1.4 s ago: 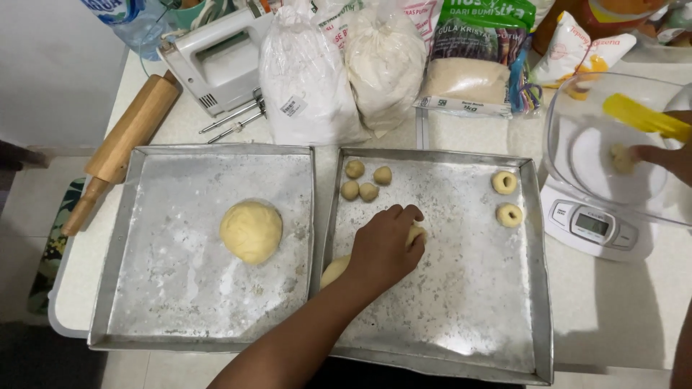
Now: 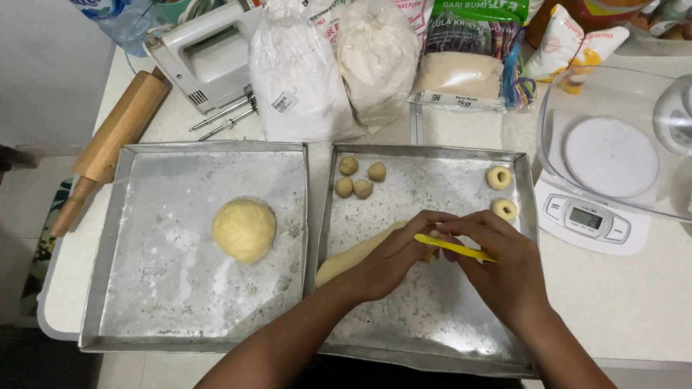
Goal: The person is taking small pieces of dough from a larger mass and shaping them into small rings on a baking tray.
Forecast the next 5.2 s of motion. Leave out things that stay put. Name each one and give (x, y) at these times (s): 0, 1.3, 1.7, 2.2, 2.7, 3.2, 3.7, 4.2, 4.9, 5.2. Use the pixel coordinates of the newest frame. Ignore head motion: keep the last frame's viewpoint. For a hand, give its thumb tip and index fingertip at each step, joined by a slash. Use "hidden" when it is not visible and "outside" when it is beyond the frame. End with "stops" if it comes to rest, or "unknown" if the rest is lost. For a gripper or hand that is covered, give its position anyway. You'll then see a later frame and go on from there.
yellow plastic spatula: (465, 251) (442, 251) (444, 249) (468, 218) (419, 227) (491, 209) (556, 186) (520, 211) (479, 239) (474, 237)
small dough lump: (435, 238) (435, 232) (420, 217) (401, 197) (369, 180) (411, 199) (495, 186) (623, 156) stops
left hand: (438, 238)/(455, 238) (433, 237)/(435, 234) (435, 239)/(441, 233) (404, 200)/(411, 195) (359, 186)/(366, 163) (414, 208)/(411, 178) (428, 226)/(426, 211) (406, 211)/(407, 205) (423, 261)/(412, 224) (414, 255)/(404, 228)
right hand: (446, 251)/(437, 224) (440, 264)/(441, 227) (439, 258)/(446, 228) (482, 217)/(456, 217) (429, 217)/(422, 263) (437, 220)/(445, 194) (504, 188)/(512, 180) (666, 137)/(656, 137) (475, 257)/(466, 249) (463, 257)/(457, 241)

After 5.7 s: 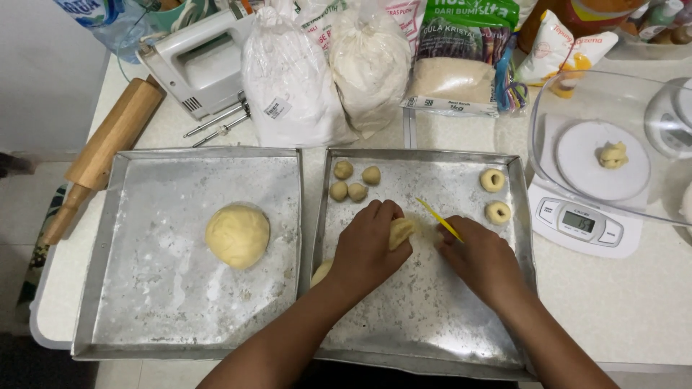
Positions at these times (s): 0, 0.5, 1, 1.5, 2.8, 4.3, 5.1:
yellow plastic spatula: (449, 228) (463, 223) (427, 222) (467, 255) (497, 294) (497, 294) (488, 272)
long dough log: (370, 250) (372, 253) (371, 255) (367, 261) (376, 273) (404, 276) (389, 272)
left hand: (402, 242)/(399, 223) (407, 248)/(402, 223) (426, 250)/(407, 219) (412, 244)/(420, 231) (357, 281)/(349, 268) (402, 260)/(378, 251) (449, 250)/(440, 225)
right hand: (441, 248)/(441, 241) (447, 244)/(441, 229) (419, 237)/(413, 236) (479, 274)/(468, 237) (394, 256)/(374, 239) (395, 267)/(395, 247) (487, 284)/(494, 260)

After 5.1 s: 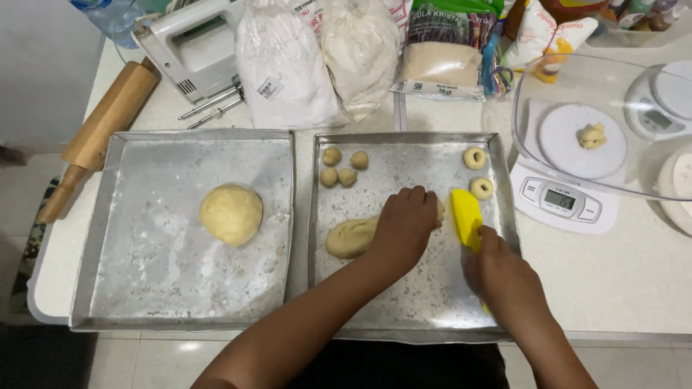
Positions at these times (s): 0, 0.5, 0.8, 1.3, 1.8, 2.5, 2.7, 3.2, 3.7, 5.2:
yellow plastic spatula: (475, 243) (464, 231) (465, 234) (448, 211) (465, 241) (452, 242) (467, 239) (455, 198) (459, 218) (487, 223)
long dough log: (376, 230) (370, 223) (367, 217) (367, 210) (373, 208) (377, 199) (378, 199) (348, 224) stops
tiny dough ball: hidden hidden hidden hidden hidden (445, 212) (445, 212) (439, 214) (428, 220) (425, 217)
left hand: (439, 225)/(430, 201) (437, 224)/(433, 214) (438, 222)/(431, 219) (433, 220)/(428, 218) (428, 220)/(426, 220) (427, 219)/(430, 208) (428, 218)/(430, 207) (428, 228)/(434, 203) (431, 230)/(427, 211) (418, 216)/(425, 204)
right hand: (474, 256)/(482, 235) (464, 251)/(472, 253) (466, 256)/(470, 259) (449, 226)/(450, 241) (462, 267)/(461, 271) (466, 282)/(463, 267) (482, 285)/(477, 258) (453, 221)/(458, 199) (426, 230)/(431, 219) (428, 221)/(432, 220)

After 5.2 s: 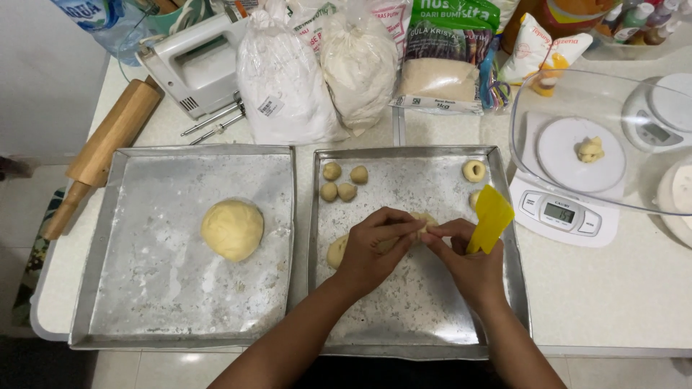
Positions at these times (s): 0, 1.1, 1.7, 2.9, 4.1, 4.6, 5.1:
yellow plastic spatula: (484, 240) (481, 226) (452, 240) (440, 245) (481, 228) (441, 228) (454, 251)
long dough log: (342, 251) (375, 245) stops
tiny dough ball: (423, 231) (474, 242) stops
left hand: (415, 232)/(422, 221) (428, 230)/(428, 221) (422, 233)/(417, 243) (424, 230)/(417, 240) (423, 235)/(418, 208) (422, 235)/(419, 220) (422, 236)/(420, 219)
right hand: (426, 236)/(430, 235) (476, 254)/(482, 236) (458, 280)/(451, 264) (457, 280)/(449, 265) (480, 250)/(477, 257) (454, 256)/(450, 251) (467, 289)/(462, 262)

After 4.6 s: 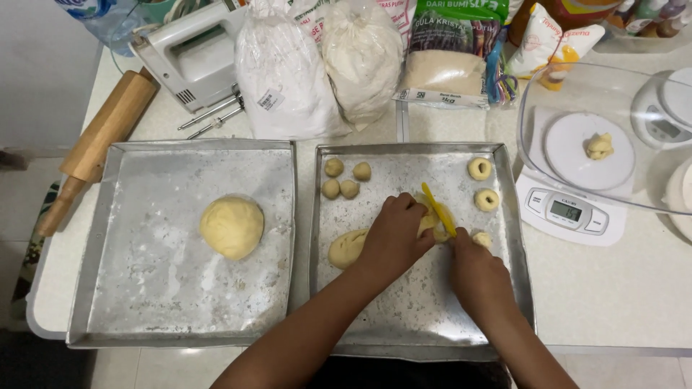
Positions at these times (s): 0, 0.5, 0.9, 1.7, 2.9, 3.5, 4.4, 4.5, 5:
yellow plastic spatula: (448, 224) (460, 248) (472, 204) (496, 197) (423, 287) stops
small dough lump: (599, 146) (599, 146) (599, 146) (599, 146) (602, 148) (498, 152) (471, 155) (472, 164) (467, 165)
thin dough strip: (447, 216) (447, 216) (450, 212) (436, 224) (377, 232) (389, 187) (365, 160) stops
left hand: (428, 232)/(424, 216) (428, 232)/(426, 215) (431, 230)/(424, 205) (439, 232)/(439, 225) (379, 237)/(381, 226) (389, 191)/(394, 176) (360, 160)/(373, 149) stops
right hand: (461, 252)/(456, 247) (473, 285)/(468, 258) (459, 228)/(468, 223) (448, 239)/(452, 217) (592, 154)/(603, 123) (503, 151)/(495, 136) (463, 142)/(460, 167) (475, 136)/(473, 170) (464, 148)/(454, 154)

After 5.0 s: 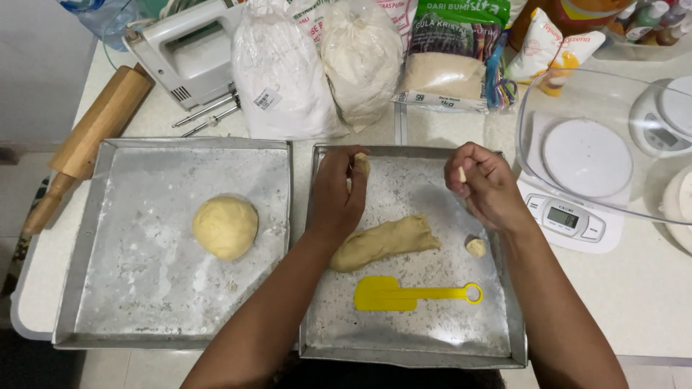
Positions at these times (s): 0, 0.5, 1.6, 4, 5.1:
small dough lump: (463, 174) (454, 164) (447, 161) (428, 175) (428, 175)
thin dough strip: (360, 164) (359, 165) (358, 166) hidden (401, 297)
plastic bowl of flour: (679, 203) (679, 203) (679, 203) outside (228, 304)
left hand: (354, 165)/(368, 155) (353, 166)/(366, 156) (351, 164)/(364, 154) (445, 294)/(446, 269) (166, 316)/(200, 281)
right hand: (461, 157)/(450, 162) (453, 162)/(443, 152) (446, 163)/(443, 149) (670, 277)/(653, 239) (252, 239)/(247, 237)

